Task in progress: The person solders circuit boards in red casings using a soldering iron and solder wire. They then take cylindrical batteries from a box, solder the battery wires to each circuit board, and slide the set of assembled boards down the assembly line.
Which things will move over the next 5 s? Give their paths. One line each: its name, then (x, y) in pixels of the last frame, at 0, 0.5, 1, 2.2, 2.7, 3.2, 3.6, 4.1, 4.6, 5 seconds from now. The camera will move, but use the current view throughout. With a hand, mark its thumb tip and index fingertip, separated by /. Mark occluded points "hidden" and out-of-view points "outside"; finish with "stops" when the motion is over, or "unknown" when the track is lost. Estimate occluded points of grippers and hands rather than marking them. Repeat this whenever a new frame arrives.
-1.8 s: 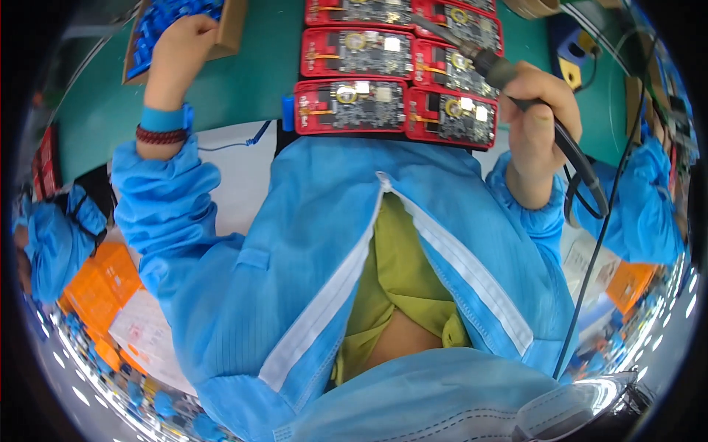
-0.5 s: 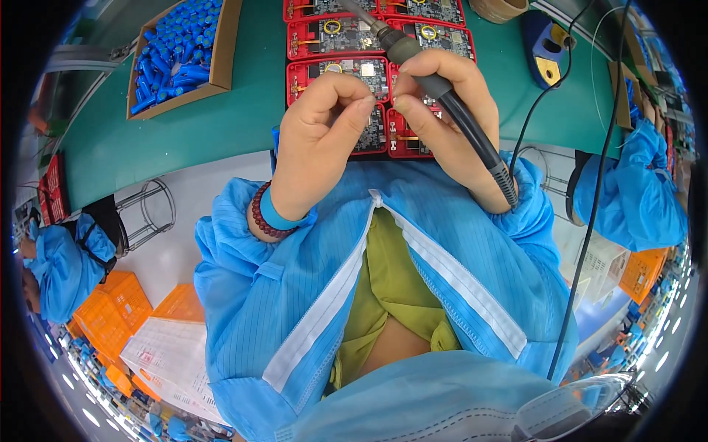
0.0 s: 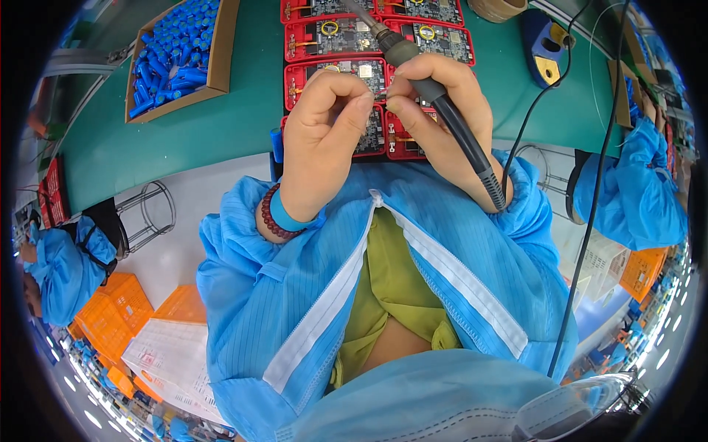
soldering iron: (426, 84) (409, 99) hidden (397, 67) (397, 67) (403, 62) (399, 65) (407, 63) (465, 49) (488, 49)
left hand: (365, 101)/(368, 98) (373, 111)/(380, 103) (305, 71)/(302, 73) (308, 69)/(303, 68) (308, 68)/(305, 67) unknown
right hand: (394, 102)/(399, 68) (393, 118)/(392, 91) unknown

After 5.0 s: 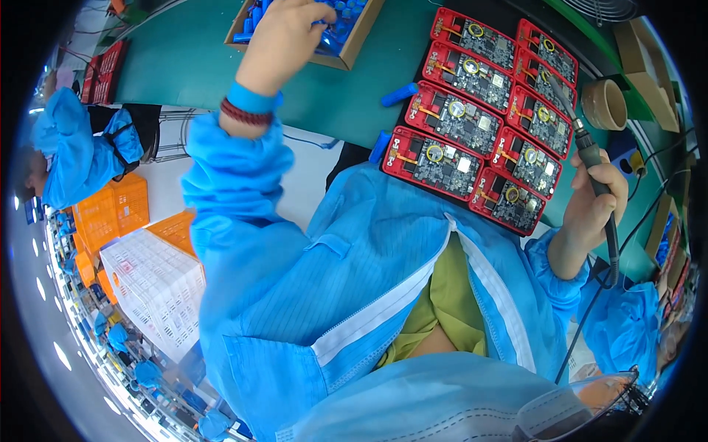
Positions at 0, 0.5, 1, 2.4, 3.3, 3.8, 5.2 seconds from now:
soldering iron: (594, 171) (595, 178) (590, 182) (534, 145) (566, 146) (562, 152) (558, 170)
left hand: (326, 23)/(334, 16) (320, 28)/(324, 23) (315, 38)/(324, 28) (482, 143)/(501, 126) (514, 144)/(516, 145) (510, 141)/(512, 138) (514, 154)/(520, 151)
right hand: (611, 210)/(591, 163) (609, 206)/(588, 163) (602, 211)/(582, 171) (505, 154)/(523, 127) (530, 150)/(556, 123) (526, 148)/(551, 131) (535, 166)/(549, 160)

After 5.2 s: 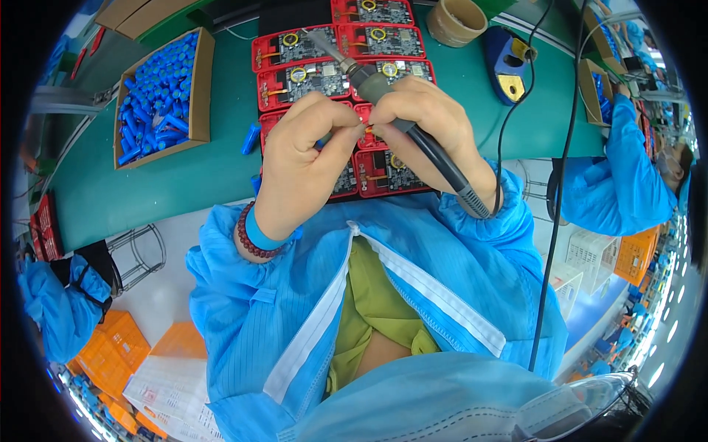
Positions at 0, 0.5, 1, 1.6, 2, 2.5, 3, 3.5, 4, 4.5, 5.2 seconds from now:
soldering iron: (398, 117) (389, 116) (399, 113) outside (405, 79) (551, 13) outside (358, 58) (348, 59) stops
blue cylindrical battery: (321, 143) hidden hidden (278, 109) (324, 112) hidden hidden hidden hidden hidden hidden
left hand: (352, 132)/(353, 126) (352, 130)/(356, 124) (343, 123)/(343, 119) (316, 90)/(311, 90) (359, 99)/(355, 95) (268, 88)/(266, 92) (254, 86)/(251, 89) (278, 73)/(273, 72) stops
right hand: (378, 128)/(375, 116) (375, 133)/(367, 116) (392, 131)/(381, 112) outside (377, 99)/(382, 74) outside outside (350, 52)/(342, 60) (341, 54)/(334, 62) (348, 49)/(338, 57) (350, 52)/(336, 60)

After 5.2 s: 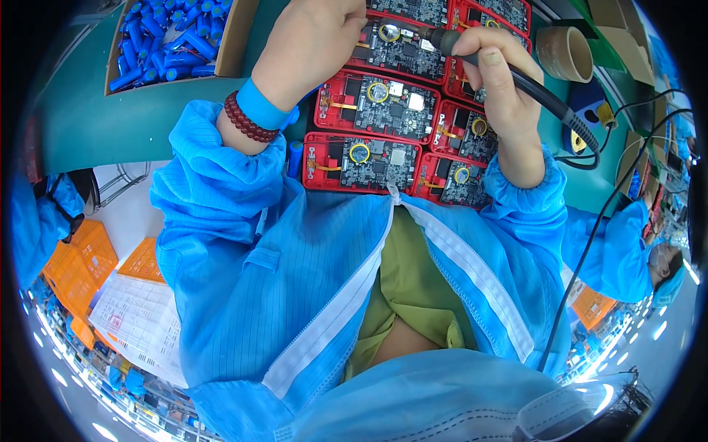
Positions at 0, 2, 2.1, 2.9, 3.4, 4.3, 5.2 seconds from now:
soldering iron: (478, 55) (498, 99) (501, 101) (493, 136) (502, 148) (624, 146) (511, 14)
blue cylindrical battery: hidden (415, 66) (415, 70) (391, 126) hidden hidden hidden
left hand: (363, 16)/(357, 17) (391, 83)/(396, 66) (402, 89)/(407, 73) (434, 91)/(439, 97) (447, 140)/(448, 132) (383, 57)/(382, 57) outside
right hand: (486, 50)/(456, 43) (453, 120)/(491, 74) (453, 117)/(490, 72) (448, 154)/(486, 119) (474, 145)/(498, 131) (614, 122)/(628, 124) (504, 4)/(489, 2)

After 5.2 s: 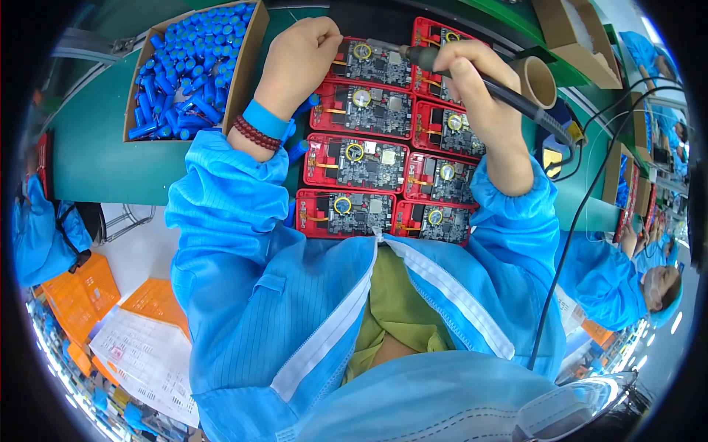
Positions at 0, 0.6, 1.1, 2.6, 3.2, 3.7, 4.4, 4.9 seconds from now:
soldering iron: (456, 69) (429, 58) (434, 57) (440, 57) (554, 158) (546, 187) (520, 199) (461, 182)
blue cylindrical battery: hidden hidden hidden hidden hidden (218, 110) (286, 132) (402, 185)
left hand: (335, 36)/(330, 35) (338, 41)/(335, 40) (338, 42)/(336, 39) (339, 40)/(339, 39) (307, 44)/(310, 37) (206, 97)/(205, 88) (258, 125)/(260, 120) (392, 163)/(386, 161)
right hand: (448, 62)/(437, 61) (424, 48)/(412, 52) (436, 46)/(419, 48) (444, 49)/(434, 51) (576, 195)/(553, 144) (566, 213)/(547, 170) (494, 214)/(513, 189) (432, 184)/(446, 168)

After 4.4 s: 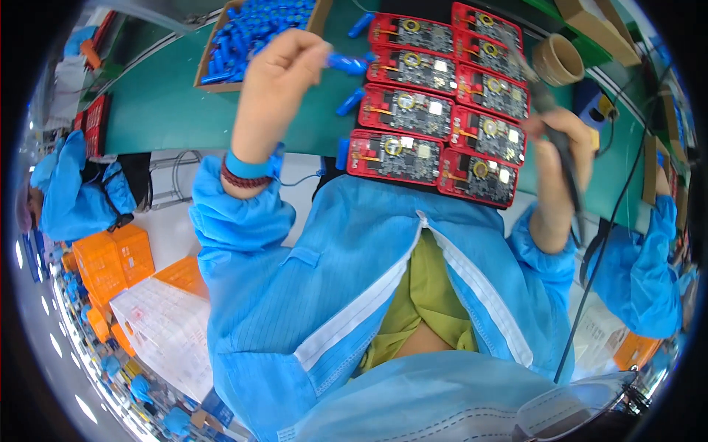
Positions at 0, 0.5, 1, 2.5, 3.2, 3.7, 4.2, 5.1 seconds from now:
soldering iron: (553, 127) (496, 104) (497, 102) (655, 92) (587, 196) (544, 215) (535, 209) (533, 205)
blue cylindrical battery: (346, 63) (445, 116) (445, 103) (440, 127) (434, 149) hidden hidden hidden
left hand: (325, 52)/(326, 53) (436, 92)/(431, 95) (428, 79)/(428, 65) (463, 88)/(464, 92) (455, 152)/(452, 152) stops
right hand: (532, 143)/(545, 118) (471, 108)/(480, 86) (471, 112)/(480, 85) unknown

